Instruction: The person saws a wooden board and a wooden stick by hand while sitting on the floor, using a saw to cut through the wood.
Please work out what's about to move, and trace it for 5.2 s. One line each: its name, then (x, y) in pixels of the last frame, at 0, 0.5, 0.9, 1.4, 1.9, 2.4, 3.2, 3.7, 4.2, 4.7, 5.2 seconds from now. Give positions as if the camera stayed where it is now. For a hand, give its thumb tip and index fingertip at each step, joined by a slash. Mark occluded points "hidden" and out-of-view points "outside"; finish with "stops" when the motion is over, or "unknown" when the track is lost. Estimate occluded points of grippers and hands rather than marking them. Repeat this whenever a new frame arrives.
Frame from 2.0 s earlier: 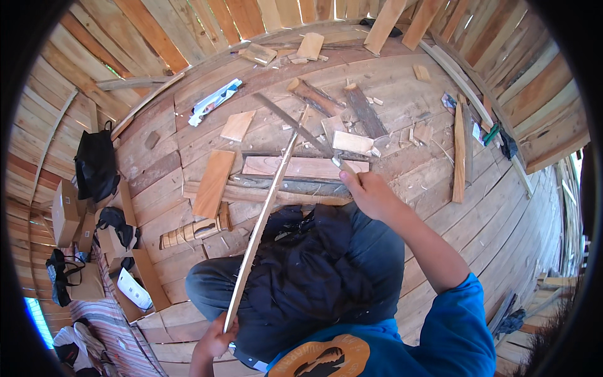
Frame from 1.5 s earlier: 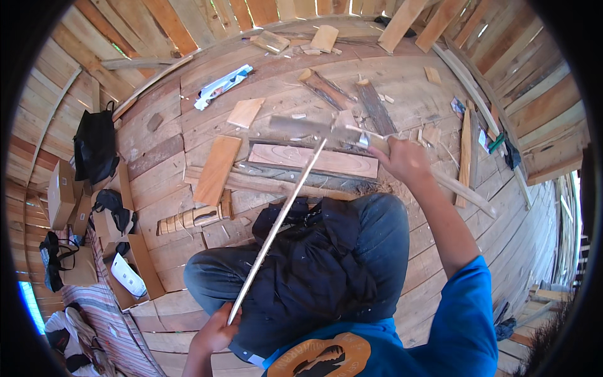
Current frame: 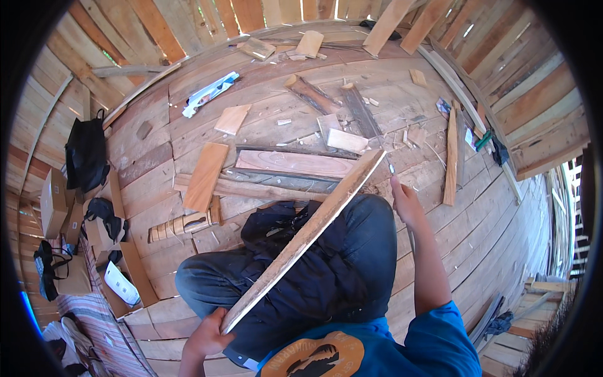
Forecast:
long narrow wooden board: (306, 237) (300, 219) (346, 236) (348, 237) (346, 237) (343, 235) stops
hand saw with long wooden handle: (391, 170) (400, 187) (352, 249) (343, 264) (359, 246) (350, 248) (368, 217) (368, 214) (356, 225) (361, 224) (404, 179)
left hand: (232, 336)/(228, 322) (249, 332)/(248, 322) (302, 323)/(305, 314) (307, 318)/(310, 311) (307, 320)/(310, 311) (305, 322)/(309, 311) (304, 324)/(309, 313) stops
right hand: (392, 176)/(391, 197) (394, 199)/(391, 208) (360, 261)/(372, 261) (351, 275)/(376, 268) (362, 260)/(387, 257) (361, 254)/(384, 251) (374, 226)/(393, 234) (374, 221)/(393, 228) (367, 225)/(391, 225) (369, 233)/(391, 232) (403, 192)/(419, 205)

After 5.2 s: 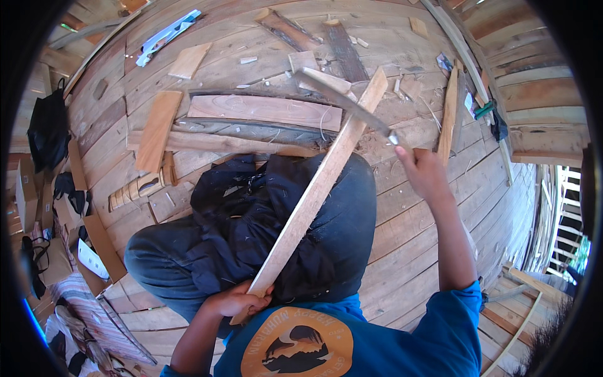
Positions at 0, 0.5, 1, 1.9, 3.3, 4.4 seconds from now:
long narrow wooden board: (315, 195) (310, 194) (313, 198) (312, 197) (304, 188) (352, 222)
hand saw with long wooden handle: (393, 139) (364, 155) (360, 155) (368, 139) (385, 89) (450, 173)
right hand: (390, 155)/(408, 171) (366, 169)/(391, 177) (362, 167)/(387, 174) (372, 146)/(394, 159) (386, 100)/(404, 119) (451, 173)/(439, 181)

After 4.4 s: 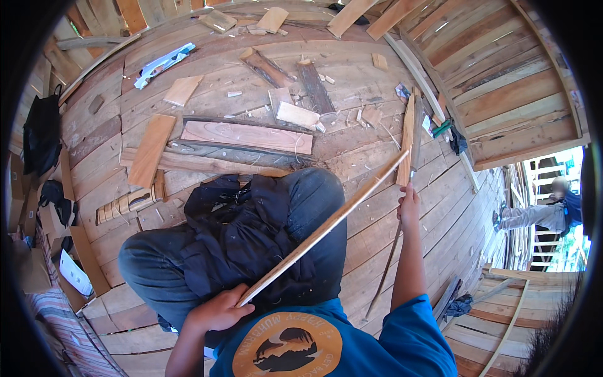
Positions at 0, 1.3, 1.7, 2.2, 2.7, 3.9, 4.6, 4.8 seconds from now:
long narrow wooden board: (327, 226) (310, 214) (313, 213) (310, 209) (307, 207) stops
hand saw with long wooden handle: (410, 183) (350, 218) (352, 214) (348, 209) (324, 229) (323, 223) (350, 188) (350, 181)
left hand: (255, 308)/(249, 299) (252, 297)/(242, 282) stops
right hand: (411, 182)/(401, 192) (347, 234)/(364, 238) (354, 225)/(371, 229) (351, 222)/(369, 224) (330, 241)/(353, 236) (336, 219)/(355, 215) (353, 197)/(373, 204) (353, 191)/(374, 188)

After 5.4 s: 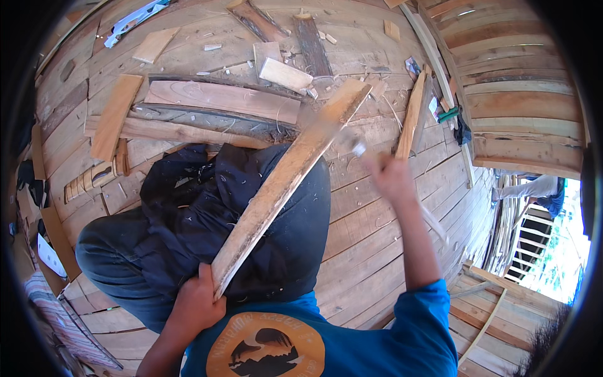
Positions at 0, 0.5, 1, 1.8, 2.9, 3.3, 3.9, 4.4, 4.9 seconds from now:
long narrow wooden board: (283, 184) (282, 182) (284, 185) (282, 190) (276, 221) (282, 215) (285, 216) (289, 208) (292, 206)
hand saw with long wooden handle: (358, 148) (365, 131) (347, 156) (374, 174) (325, 216) (288, 250) (365, 210) (383, 193) (399, 178)
left hand: (220, 297)/(209, 275) (216, 297)/(206, 272) (219, 298)/(207, 274) (221, 292)/(209, 271) (207, 286)/(198, 271) (217, 282)/(203, 268) (218, 283)/(204, 270) (214, 285)/(202, 269) (211, 286)/(198, 265)
right hand: (359, 165)/(379, 175) (363, 150)/(382, 162) (358, 154)/(377, 160) (369, 182)/(364, 190) (321, 232)/(331, 229) (289, 268)/(314, 266) (356, 223)/(362, 235) (380, 204)/(381, 221) (397, 186)/(397, 205)

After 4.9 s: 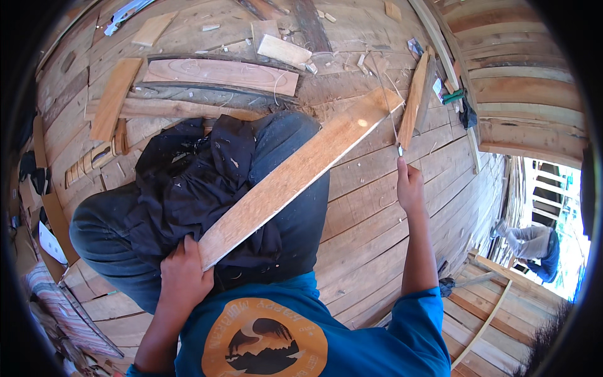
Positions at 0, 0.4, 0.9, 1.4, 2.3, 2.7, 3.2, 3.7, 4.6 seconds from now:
long narrow wooden board: (287, 179) (291, 176) (288, 181) (285, 190) (275, 181) (273, 183) (273, 183) (272, 187) (281, 177)
hand saw with long wooden handle: (399, 151) (350, 164) (430, 160) (390, 163) (306, 186) (308, 183) (316, 171) (281, 188) (318, 170)
left hand: (205, 264)/(191, 242) (208, 263)/(194, 243) (220, 264)/(200, 247) (209, 258)/(191, 250) (214, 253)/(213, 255) (216, 254)/(212, 256) (219, 253)/(215, 253) (218, 254)/(213, 257) (221, 250)/(218, 252)
right hand: (398, 158)/(399, 179) (350, 175)/(365, 186) (426, 167)/(429, 187) (384, 174)/(382, 184) (306, 200)/(330, 208) (308, 198)/(336, 206) (313, 188)/(340, 199) (294, 197)/(323, 204) (321, 180)/(349, 189)

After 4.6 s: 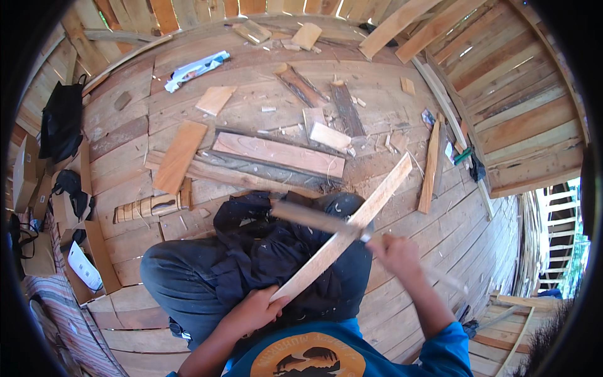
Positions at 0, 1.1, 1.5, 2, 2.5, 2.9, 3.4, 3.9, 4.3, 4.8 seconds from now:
long narrow wooden board: (339, 241) (345, 230) (339, 230) (334, 229) (339, 232) (325, 217) (318, 216) (320, 218) (323, 215) (325, 218)
hand saw with long wooden handle: (365, 236) (375, 217) (409, 196) (357, 225) (361, 232) (339, 248) (341, 233) (329, 241) (349, 222) (341, 225)
left hand: (288, 297)/(282, 300) (281, 300)/(274, 301) (277, 301)/(269, 303) (274, 303)/(263, 306) (277, 307)/(269, 293) (273, 303)/(266, 296) (269, 300)/(263, 294) (272, 297)/(266, 295) (277, 296)/(270, 293) (278, 296)/(271, 293)
right hand: (368, 243)/(387, 249) (378, 225)/(390, 238) (412, 201)/(417, 221) (364, 231)/(377, 243) (366, 242)/(370, 256) (345, 260)/(354, 266) (347, 244)/(366, 249) (337, 251)/(359, 254) (352, 232)/(373, 239) (344, 238)/(364, 243)

